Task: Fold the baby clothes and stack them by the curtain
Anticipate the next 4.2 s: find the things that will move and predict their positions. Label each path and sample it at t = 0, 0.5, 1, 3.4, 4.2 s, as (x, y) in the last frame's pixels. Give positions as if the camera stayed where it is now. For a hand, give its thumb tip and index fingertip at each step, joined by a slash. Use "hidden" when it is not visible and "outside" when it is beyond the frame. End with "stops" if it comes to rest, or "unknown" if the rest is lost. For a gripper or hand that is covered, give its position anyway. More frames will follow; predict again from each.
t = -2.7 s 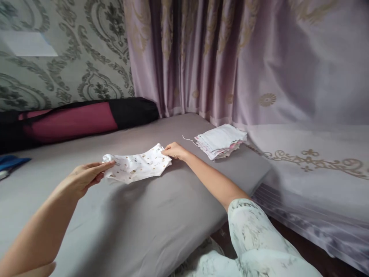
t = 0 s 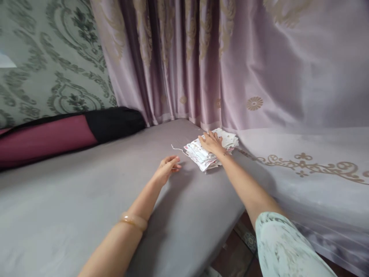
blue Pepsi T-shirt: outside outside outside hidden (9, 219)
left hand: (182, 157)/(178, 158) (102, 186)/(102, 189) (58, 208)/(60, 208) unknown
right hand: (200, 137)/(203, 134) (198, 140)/(203, 138) (172, 142)/(174, 141) (105, 189)/(110, 191) (95, 194)/(93, 193)

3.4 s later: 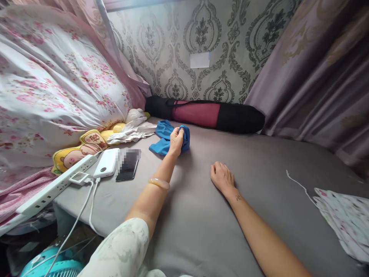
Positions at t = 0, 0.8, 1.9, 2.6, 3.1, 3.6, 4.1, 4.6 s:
blue Pepsi T-shirt: hidden (191, 154) (213, 163) (214, 151) (256, 148) (225, 172) (212, 187) (208, 186)
right hand: (213, 167)/(214, 171) (210, 167)/(208, 164) (250, 152)/(246, 154) (251, 130)/(238, 128) (279, 121)/(271, 126) (268, 161)/(269, 164) (253, 187)/(258, 189) (230, 170)/(227, 173)

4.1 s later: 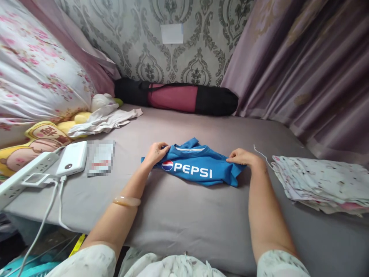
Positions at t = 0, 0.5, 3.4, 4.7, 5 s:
blue Pepsi T-shirt: (193, 167) (190, 166) (198, 95) (194, 176) (192, 177)
left hand: (171, 147)/(171, 149) (169, 143)/(169, 145) (172, 40)/(173, 44) (173, 100)/(171, 103) (177, 126)/(177, 128)
right hand: (227, 161)/(231, 162) (208, 149)/(205, 152) (271, 44)/(264, 51) (242, 106)/(243, 107) (218, 132)/(219, 134)

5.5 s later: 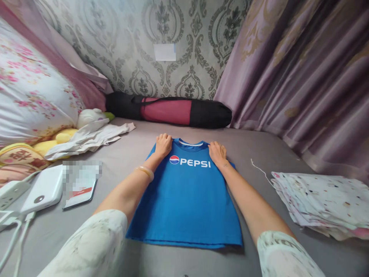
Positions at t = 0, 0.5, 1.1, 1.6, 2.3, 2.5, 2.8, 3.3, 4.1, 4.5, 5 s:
blue Pepsi T-shirt: (187, 192) (188, 191) (187, 190) (185, 189) (186, 189) (184, 189) (184, 188) (190, 190) (187, 188) (189, 185) (190, 188)
left hand: (172, 140)/(171, 141) (174, 140)/(174, 141) (179, 139)/(177, 140) (165, 140)/(160, 144) (164, 143)/(159, 144) (155, 145)/(151, 146) (159, 139)/(156, 138) (208, 153)/(207, 147) unknown
right hand: (210, 145)/(209, 146) (207, 143)/(207, 144) (204, 142)/(204, 141) (221, 146)/(222, 151) (220, 149)/(222, 150) (222, 150)/(224, 151) (220, 150)/(221, 150) (215, 151)/(223, 151) (228, 151)/(233, 150) (235, 159)/(238, 154) (239, 220)/(235, 211)

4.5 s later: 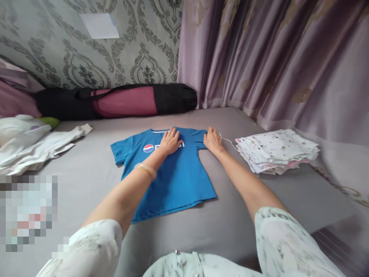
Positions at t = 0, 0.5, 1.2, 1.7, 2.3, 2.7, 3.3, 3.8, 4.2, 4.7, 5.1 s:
left hand: (181, 141)/(179, 133) (137, 201)/(134, 181) (111, 230)/(112, 209) (107, 219)/(109, 200) (107, 226)/(115, 217) (124, 181)/(128, 179) (146, 164)/(141, 154) (156, 141)/(155, 135) (155, 138)/(152, 132) (172, 144)/(170, 136) (182, 151)/(183, 143)
right hand: (205, 135)/(208, 130) (212, 185)/(209, 179) (213, 190)/(206, 185) (217, 188)/(209, 184) (219, 196)/(212, 201) (194, 169)/(188, 169) (180, 158)/(186, 147) (168, 140)/(173, 133) (170, 134)/(173, 129) (192, 134)/(196, 129) (186, 166)/(187, 153)

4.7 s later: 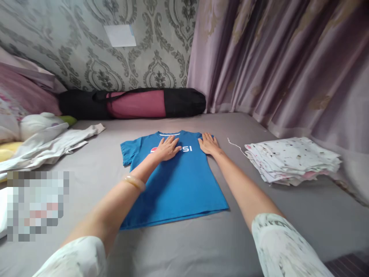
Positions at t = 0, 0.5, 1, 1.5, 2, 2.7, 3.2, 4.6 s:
blue Pepsi T-shirt: (173, 177) (173, 177) (173, 177) (168, 173) (172, 177) (169, 177) (169, 176) (161, 177)
left hand: (180, 147)/(178, 139) (190, 155)/(191, 146) (200, 149)/(199, 147) (218, 143)/(211, 142) (208, 133)/(208, 135) (181, 136)/(177, 137) (179, 142)/(179, 135) (201, 195)/(205, 190)
right hand: (200, 138)/(203, 134) (194, 169)/(194, 157) (214, 179)/(213, 175) (213, 188)/(216, 192) (215, 192)/(215, 192) (210, 204)/(199, 201) (207, 203)/(196, 204) (193, 152)/(189, 151)

